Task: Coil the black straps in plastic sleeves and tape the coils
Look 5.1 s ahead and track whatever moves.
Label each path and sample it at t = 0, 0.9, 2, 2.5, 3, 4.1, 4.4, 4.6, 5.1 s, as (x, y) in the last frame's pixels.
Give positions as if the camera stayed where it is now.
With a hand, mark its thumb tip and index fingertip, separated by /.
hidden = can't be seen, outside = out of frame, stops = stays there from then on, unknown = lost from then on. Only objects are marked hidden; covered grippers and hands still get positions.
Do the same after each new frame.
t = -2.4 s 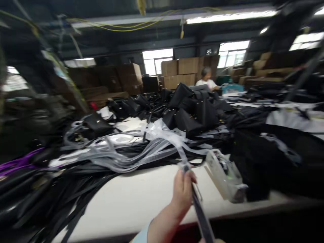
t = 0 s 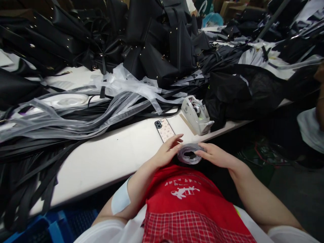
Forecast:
black strap in plastic sleeve: (189, 154) (183, 173) (183, 173) (185, 173) (185, 173) (185, 174) (185, 175) (185, 174) (189, 178)
white paper strip: hidden hidden (185, 130) (180, 127) (182, 131) (191, 172) (187, 171) (189, 167) (191, 160)
white paper strip: hidden hidden hidden hidden (182, 123) (183, 136) stops
left hand: (183, 146)/(185, 137) (183, 160)/(184, 163) (182, 157)/(185, 162) (184, 158)/(187, 162) (185, 158)/(187, 162) (184, 158)/(189, 162) (185, 160)/(190, 165) (184, 159)/(188, 164) (191, 166)/(189, 171)
right hand: (194, 152)/(192, 153) (185, 139)/(185, 136) (191, 135)/(192, 136) (185, 132)/(188, 134) (190, 128)/(191, 130) (198, 172)/(205, 177) (187, 169)/(191, 169) (186, 168)/(189, 167) (189, 148)/(191, 159)

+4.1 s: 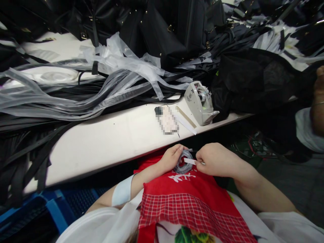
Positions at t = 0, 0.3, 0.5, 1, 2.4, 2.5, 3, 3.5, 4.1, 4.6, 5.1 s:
black strap in plastic sleeve: (184, 163) (183, 163) (184, 162) (188, 166) (186, 157) (185, 155) (184, 152) (187, 145) (190, 138) (192, 132) (191, 134)
white paper strip: (190, 161) (186, 160) (189, 155) (192, 150) (189, 156) (188, 152) (188, 146) (187, 143) (191, 141) (194, 135) (193, 136)
piece of clear tape: hidden hidden hidden hidden hidden hidden hidden hidden (212, 112) (206, 132) (197, 138)
left hand: (184, 147)/(188, 151) (185, 149)/(189, 154) (184, 148)/(188, 153) (191, 156)/(188, 159) (194, 162)/(190, 157) (193, 157)/(190, 152) (190, 142)/(189, 141) (189, 142)/(188, 140) (193, 140)/(190, 136) (196, 135)/(191, 130) (196, 136)/(191, 130)
right hand: (198, 161)/(205, 167) (186, 157)/(190, 158) (185, 157)/(189, 156) (191, 137)/(191, 148) (189, 151)/(188, 153) (191, 152)/(184, 151) (193, 151)/(186, 139) (219, 113)/(218, 108) (217, 111)/(215, 113) (212, 130)/(208, 129) (200, 138)/(202, 122)

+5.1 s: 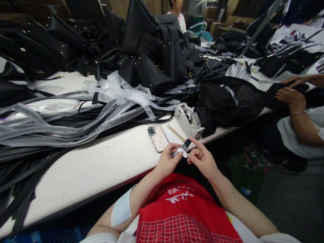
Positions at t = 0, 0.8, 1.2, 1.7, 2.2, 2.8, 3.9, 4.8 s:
black strap in plastic sleeve: (180, 151) (181, 148) (177, 147) (177, 152) (180, 146) (239, 84) hidden (225, 80)
black strap in plastic sleeve: hidden hidden hidden hidden hidden hidden (101, 115) (188, 158)
left hand: (184, 153)/(181, 147) (183, 150)/(183, 146) (179, 147)/(178, 144) (179, 152)/(179, 147) unknown
right hand: (188, 154)/(189, 139) (187, 151)/(187, 143) (185, 154)/(184, 157) (179, 151)/(177, 156) (182, 157)/(178, 149) (239, 84)/(241, 79) (178, 150)/(178, 146) (173, 127)/(171, 130)

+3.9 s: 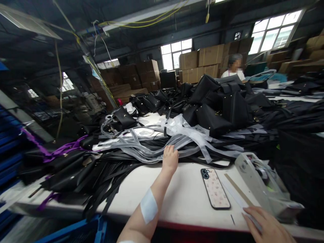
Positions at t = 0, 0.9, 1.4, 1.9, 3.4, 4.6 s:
black strap in plastic sleeve: (170, 144) outside outside outside outside (238, 224)
left hand: (178, 155)/(179, 153) outside outside outside outside (232, 184)/(240, 194)
right hand: (246, 218)/(244, 210) (242, 179)/(238, 182) unknown

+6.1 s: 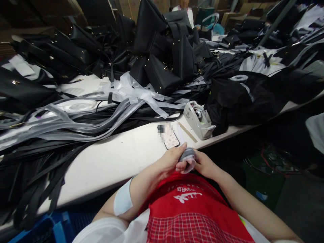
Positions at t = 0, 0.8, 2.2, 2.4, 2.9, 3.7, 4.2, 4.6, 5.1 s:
black strap in plastic sleeve: (188, 157) (196, 148) (186, 149) (190, 146) (197, 149) (197, 171) (191, 179) (187, 179) (186, 179)
left hand: (186, 142)/(192, 164) (188, 146)/(185, 163) (182, 132)/(190, 151) (182, 133)/(193, 144) (197, 159)/(197, 156) (196, 160)/(198, 160) (189, 169)/(192, 170) (189, 166)/(189, 171) (187, 167)/(188, 170)
right hand: (188, 161)/(184, 156) (203, 148)/(200, 143) (195, 152)/(188, 160) (196, 147)/(188, 151) (201, 151)/(196, 149) (197, 173)/(196, 172) (189, 180)/(189, 178) (188, 152)/(187, 151) (186, 139)/(187, 142)

